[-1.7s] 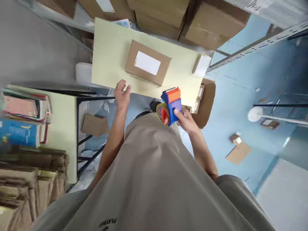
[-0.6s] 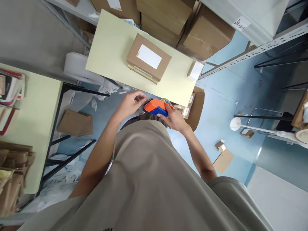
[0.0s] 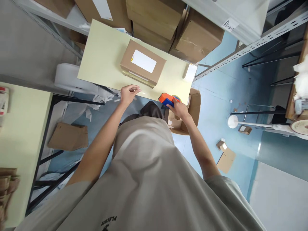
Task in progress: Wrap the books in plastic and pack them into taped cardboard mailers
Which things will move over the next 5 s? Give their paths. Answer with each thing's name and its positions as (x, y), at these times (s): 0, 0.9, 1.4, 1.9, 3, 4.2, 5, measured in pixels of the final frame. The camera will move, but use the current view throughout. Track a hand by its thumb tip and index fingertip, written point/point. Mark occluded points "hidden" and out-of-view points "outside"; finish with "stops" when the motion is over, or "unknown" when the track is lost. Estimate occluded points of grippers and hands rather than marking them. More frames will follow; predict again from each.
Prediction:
orange and blue tape dispenser: (168, 100) (166, 95) (166, 95) (154, 90) (149, 75) (166, 68) (138, 71)
brown cardboard mailer box: (143, 63) (143, 63) (143, 60) (137, 58) (125, 49) (130, 57) (114, 47)
left hand: (141, 89)/(139, 89) (142, 79)/(139, 79) (154, 70)/(151, 73) (144, 65)/(137, 68) (135, 51)/(112, 36) (134, 71)/(127, 44) (139, 57)/(130, 45)
right hand: (168, 105)/(173, 102) (164, 98)/(170, 96) (162, 100)/(168, 99) (152, 96)/(155, 94) (151, 79)/(149, 76) (167, 73)/(167, 67) (141, 74)/(137, 76)

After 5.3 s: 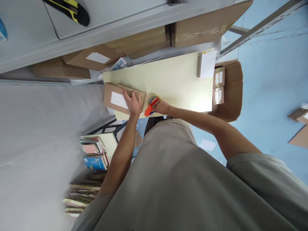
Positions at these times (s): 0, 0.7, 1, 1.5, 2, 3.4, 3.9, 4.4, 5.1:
orange and blue tape dispenser: (152, 106) (155, 82) (155, 78) (148, 67) outside hidden hidden hidden outside
brown cardboard mailer box: (125, 99) (129, 100) (127, 100) (105, 110) (105, 110) (127, 98) (129, 98) (159, 95) (165, 97)
left hand: (144, 94)/(136, 89) (152, 103)/(146, 96) (149, 104)/(145, 98) (124, 88)/(127, 88) (95, 52)/outside (145, 115)/(142, 105) (121, 77)/(114, 79) (146, 102)/(146, 102) (155, 100)/(154, 99)
right hand: (156, 108)/(152, 105) (151, 89)/(153, 88) (149, 85)/(154, 84) (138, 83)/(145, 76) (78, 5)/outside (144, 102)/(143, 99) (150, 100)/(146, 101) (181, 93)/(181, 88) (178, 94)/(182, 94)

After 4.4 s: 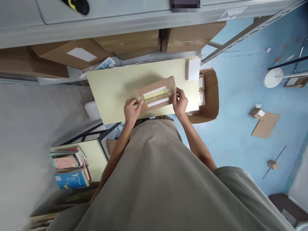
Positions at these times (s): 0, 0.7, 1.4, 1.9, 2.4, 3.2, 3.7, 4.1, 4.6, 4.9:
brown cardboard mailer box: (155, 94) (159, 97) (159, 86) stops
white adhesive label: hidden hidden hidden (192, 71) (194, 69) (198, 86) (196, 86) (201, 100) (188, 96) (177, 99)
left hand: (141, 101)/(140, 102) (150, 99)/(148, 99) (148, 102)/(145, 94) (146, 91)/(144, 80) (173, 94)/(175, 85) (185, 89)/(191, 77) (186, 90)/(190, 81) (187, 90)/(189, 81) (170, 93)/(173, 96) (163, 109)/(162, 106)
right hand: (176, 92)/(175, 88) (172, 93)/(174, 94) (175, 98)/(173, 88) (195, 71)/(194, 62) (193, 63)/(192, 59) (201, 95)/(197, 96) (194, 96)/(190, 95) (203, 103)/(199, 106) (198, 83)/(197, 79) (183, 83)/(184, 78)

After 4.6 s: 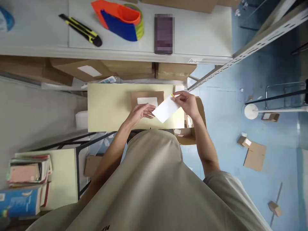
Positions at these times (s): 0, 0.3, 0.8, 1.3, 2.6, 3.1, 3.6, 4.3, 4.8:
white adhesive label: (166, 109) (155, 109) (151, 114) (144, 116) (143, 118) (144, 109) (147, 119) (143, 123) (146, 103)
left hand: (150, 104)/(155, 108) (141, 115)/(143, 114) (143, 117)/(144, 118) (149, 122)/(149, 122) (98, 101)/(98, 104) (140, 117)/(140, 118) (143, 125)/(141, 125) (137, 119)/(136, 117) (138, 103)/(137, 105)
right hand: (172, 98)/(173, 96) (159, 96)/(162, 94) (155, 102)/(157, 101) (148, 122)/(149, 123) (151, 119)/(153, 121) (142, 125)/(141, 125) (152, 110)/(150, 109) (150, 125)/(150, 126) (155, 99)/(157, 103)

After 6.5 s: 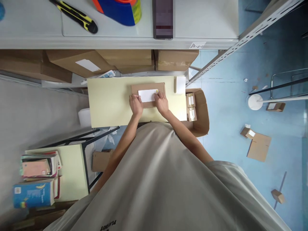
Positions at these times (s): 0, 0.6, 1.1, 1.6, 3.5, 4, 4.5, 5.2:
brown cardboard mailer box: (148, 95) (148, 95) (148, 95) (149, 96) (193, 136) (184, 133) (181, 124) (181, 124)
left hand: (138, 96)/(138, 96) (146, 100)/(141, 90) (147, 104)/(141, 94) (141, 112)/(131, 104) (201, 140)/(200, 134) (193, 129)/(194, 124) (190, 127)/(191, 124) (180, 128)/(181, 119)
right hand: (157, 97)/(154, 95) (150, 96)/(153, 89) (152, 99)/(152, 90) (160, 108)/(169, 100) unknown

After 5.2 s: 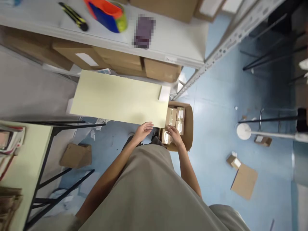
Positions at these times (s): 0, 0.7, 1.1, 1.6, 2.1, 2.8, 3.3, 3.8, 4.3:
small pink book: outside outside outside outside (2, 141) outside (71, 78) (79, 78) (72, 76)
left hand: (149, 132)/(152, 124) (9, 153)/(7, 145) outside outside outside outside (33, 77)/(53, 80) (52, 81)/(61, 83) (41, 81)/(50, 77)
right hand: (168, 127)/(167, 127) (8, 146)/(26, 138) outside outside outside outside (44, 71)/(63, 75) (60, 73)/(71, 70) (46, 72)/(61, 76)

